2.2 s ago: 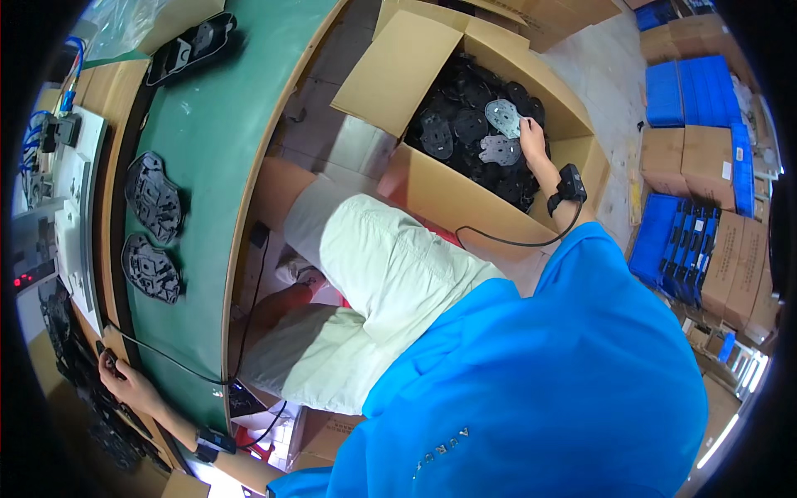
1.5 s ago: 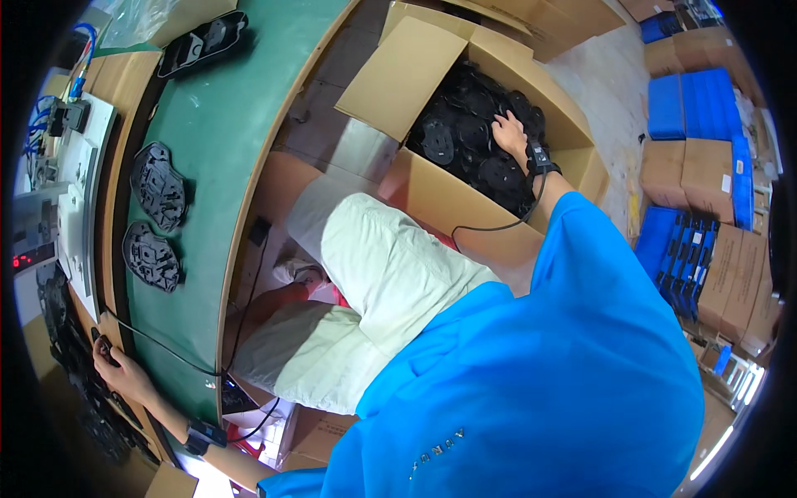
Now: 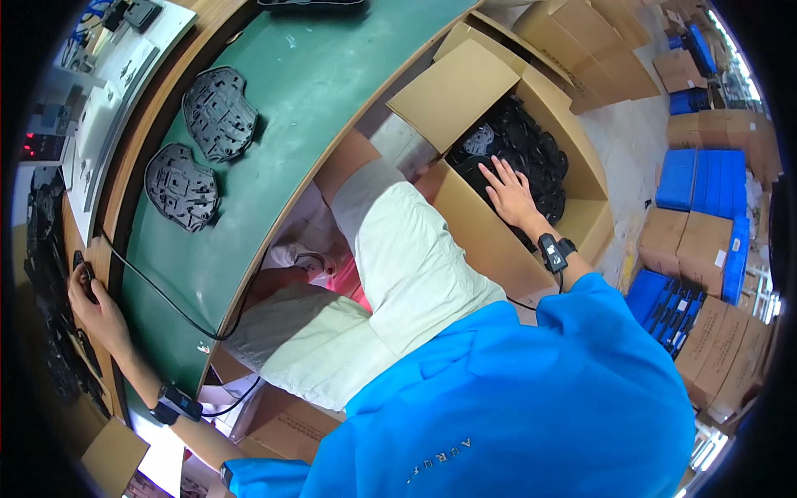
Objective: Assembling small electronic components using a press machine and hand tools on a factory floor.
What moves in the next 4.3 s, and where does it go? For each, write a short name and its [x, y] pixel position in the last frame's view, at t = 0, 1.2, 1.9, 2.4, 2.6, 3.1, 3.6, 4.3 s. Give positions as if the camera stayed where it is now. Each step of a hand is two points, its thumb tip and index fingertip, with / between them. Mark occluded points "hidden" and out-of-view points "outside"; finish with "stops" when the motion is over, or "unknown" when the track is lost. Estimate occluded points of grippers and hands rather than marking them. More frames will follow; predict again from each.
L-shaped hex key: [75, 168] [75, 168] [75, 168] [75, 168] [75, 168] [75, 168] [75, 168] [63, 199]
left hand: [89, 279]/[79, 265] [111, 273]/[89, 257] [117, 282]/[94, 256] [113, 279]/[87, 253] [104, 268]/[78, 251] [101, 267]/[75, 254] [87, 189]/[81, 192] [82, 212]/[76, 210]
right hand: [489, 190]/[482, 165] [220, 155]/[173, 145] [280, 163]/[241, 140] [256, 172]/[216, 148] [240, 163]/[198, 130] [233, 153]/[211, 125] [229, 149]/[212, 125] [239, 129]/[222, 118]

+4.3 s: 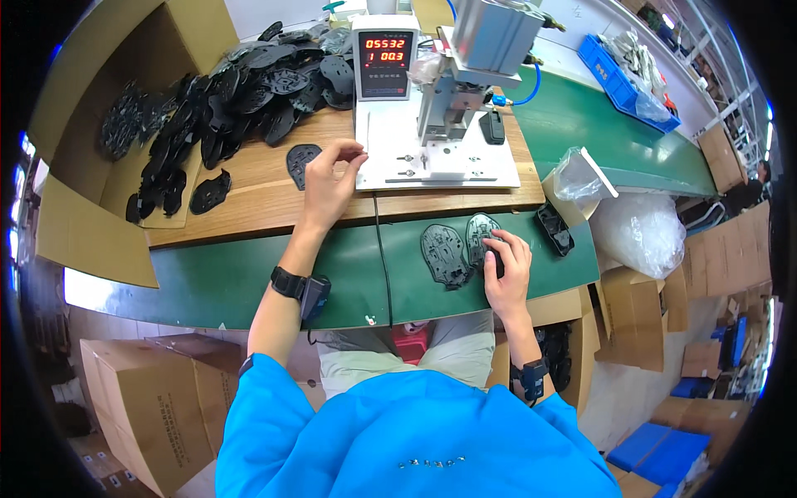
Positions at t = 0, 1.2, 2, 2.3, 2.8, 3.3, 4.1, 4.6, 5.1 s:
L-shaped hex key: [367, 134] [411, 245] [428, 206] [381, 167] [370, 175] [399, 179] [420, 152] [424, 148] [425, 148]
left hand: [363, 157]/[359, 148] [375, 237]/[387, 218] [421, 214]/[421, 217] [375, 165]/[373, 190] [353, 171]/[359, 201] [397, 190]/[399, 197] [410, 164]/[399, 165] [416, 159]/[406, 160] [419, 157]/[409, 161]
right hand: [489, 255]/[488, 242] [425, 256]/[425, 261] [433, 234]/[425, 234] [524, 121]/[513, 106] [482, 84]/[470, 74] [506, 77]/[498, 71] [496, 81]/[484, 72] [493, 78]/[484, 70] [494, 80]/[489, 76]

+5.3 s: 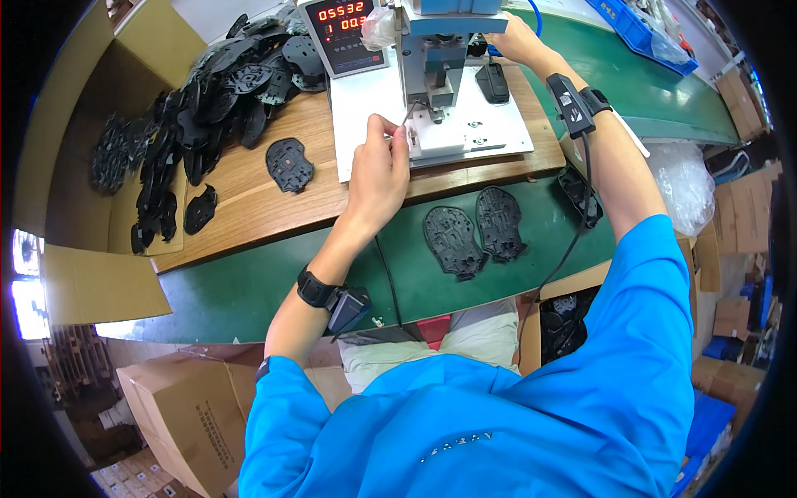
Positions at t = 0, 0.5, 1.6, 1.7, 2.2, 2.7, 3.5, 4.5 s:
L-shaped hex key: [405, 118] [413, 136] [358, 139] [350, 130] [325, 110] [340, 128] [386, 106] [408, 97]
left hand: [404, 132]/[395, 136] [409, 145]/[399, 146] [367, 148]/[371, 141] [365, 136]/[367, 133] [345, 120]/[353, 134] [359, 122]/[366, 122] [410, 124]/[410, 124] [423, 123]/[423, 115]

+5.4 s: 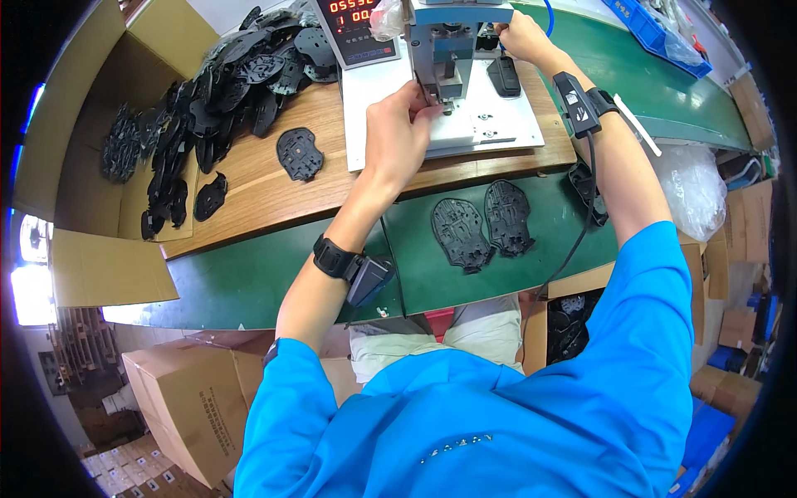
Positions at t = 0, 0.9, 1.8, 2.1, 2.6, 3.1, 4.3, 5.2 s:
L-shaped hex key: [420, 90] [415, 100] [421, 93] [434, 88] [425, 85] [421, 89] [429, 94] [403, 96]
left hand: [433, 109]/[432, 104] [427, 112]/[427, 109] [431, 105]/[422, 109] [435, 106]/[430, 102] [427, 104]/[427, 100] [423, 105]/[425, 100] [435, 108]/[437, 105] [410, 108]/[408, 109]
right hand: [504, 26]/[481, 6] [505, 25]/[485, 10] [499, 27]/[486, 22] [504, 26]/[485, 5] [508, 27]/[498, 24] [497, 23]/[482, 15] [507, 27]/[498, 19] [500, 24]/[484, 14]

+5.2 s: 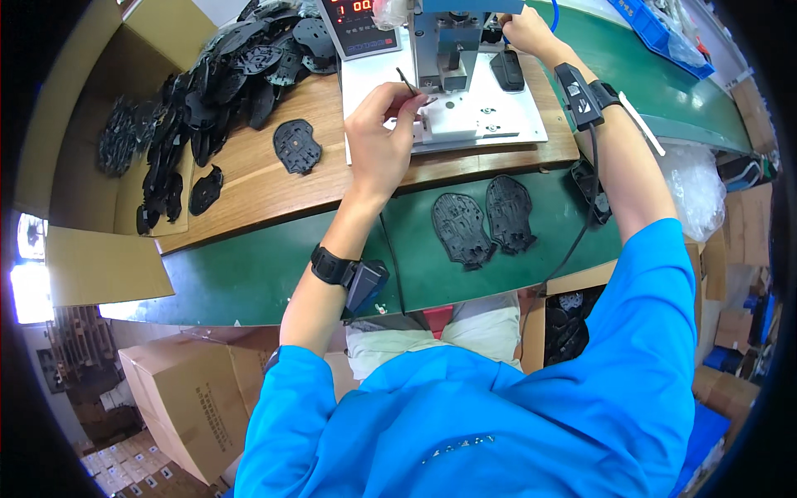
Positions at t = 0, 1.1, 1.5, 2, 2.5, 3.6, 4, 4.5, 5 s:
L-shaped hex key: [411, 87] [450, 124] [446, 131] [449, 130] [421, 117] [446, 107] [439, 97] [428, 89] [423, 86]
left hand: [417, 100]/[415, 101] [434, 119]/[447, 110] [429, 121]/[441, 112] [432, 123]/[445, 112] [414, 115]/[420, 107] [431, 110]/[442, 103] [424, 108]/[434, 101] [431, 100]/[429, 96] [436, 94]/[434, 98]
right hand: [510, 19]/[494, 8] [511, 21]/[491, 1] [510, 21]/[490, 1] [510, 25]/[491, 1] [513, 26]/[508, 22] [513, 24]/[491, 2] [511, 24]/[504, 19] [517, 25]/[509, 19] [519, 24]/[506, 12]

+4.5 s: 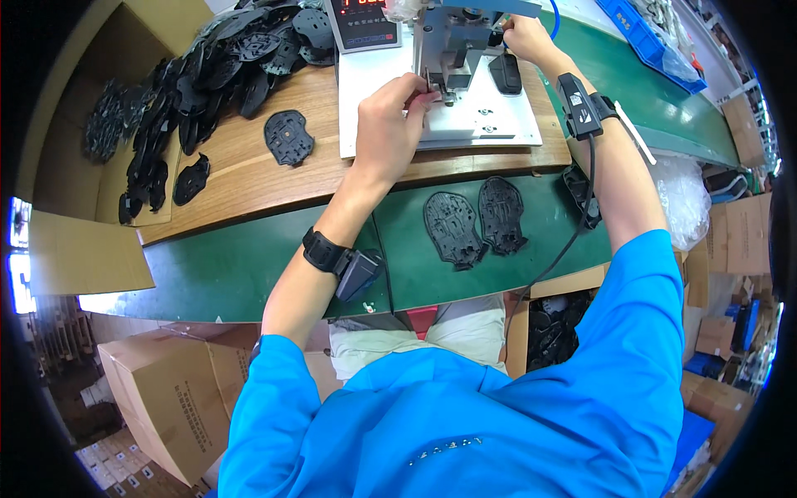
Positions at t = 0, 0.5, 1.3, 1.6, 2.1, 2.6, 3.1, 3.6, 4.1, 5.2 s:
L-shaped hex key: [427, 86] [421, 83] [418, 82] [420, 86] [408, 88] [416, 86] [423, 83] [429, 86] stops
right hand: [515, 30]/[507, 24] [517, 30]/[505, 17] [511, 30]/[504, 26] [511, 29]/[504, 24] [513, 31]/[494, 4] [511, 31]/[492, 5] [513, 32]/[494, 4] [506, 30]/[499, 24] stops

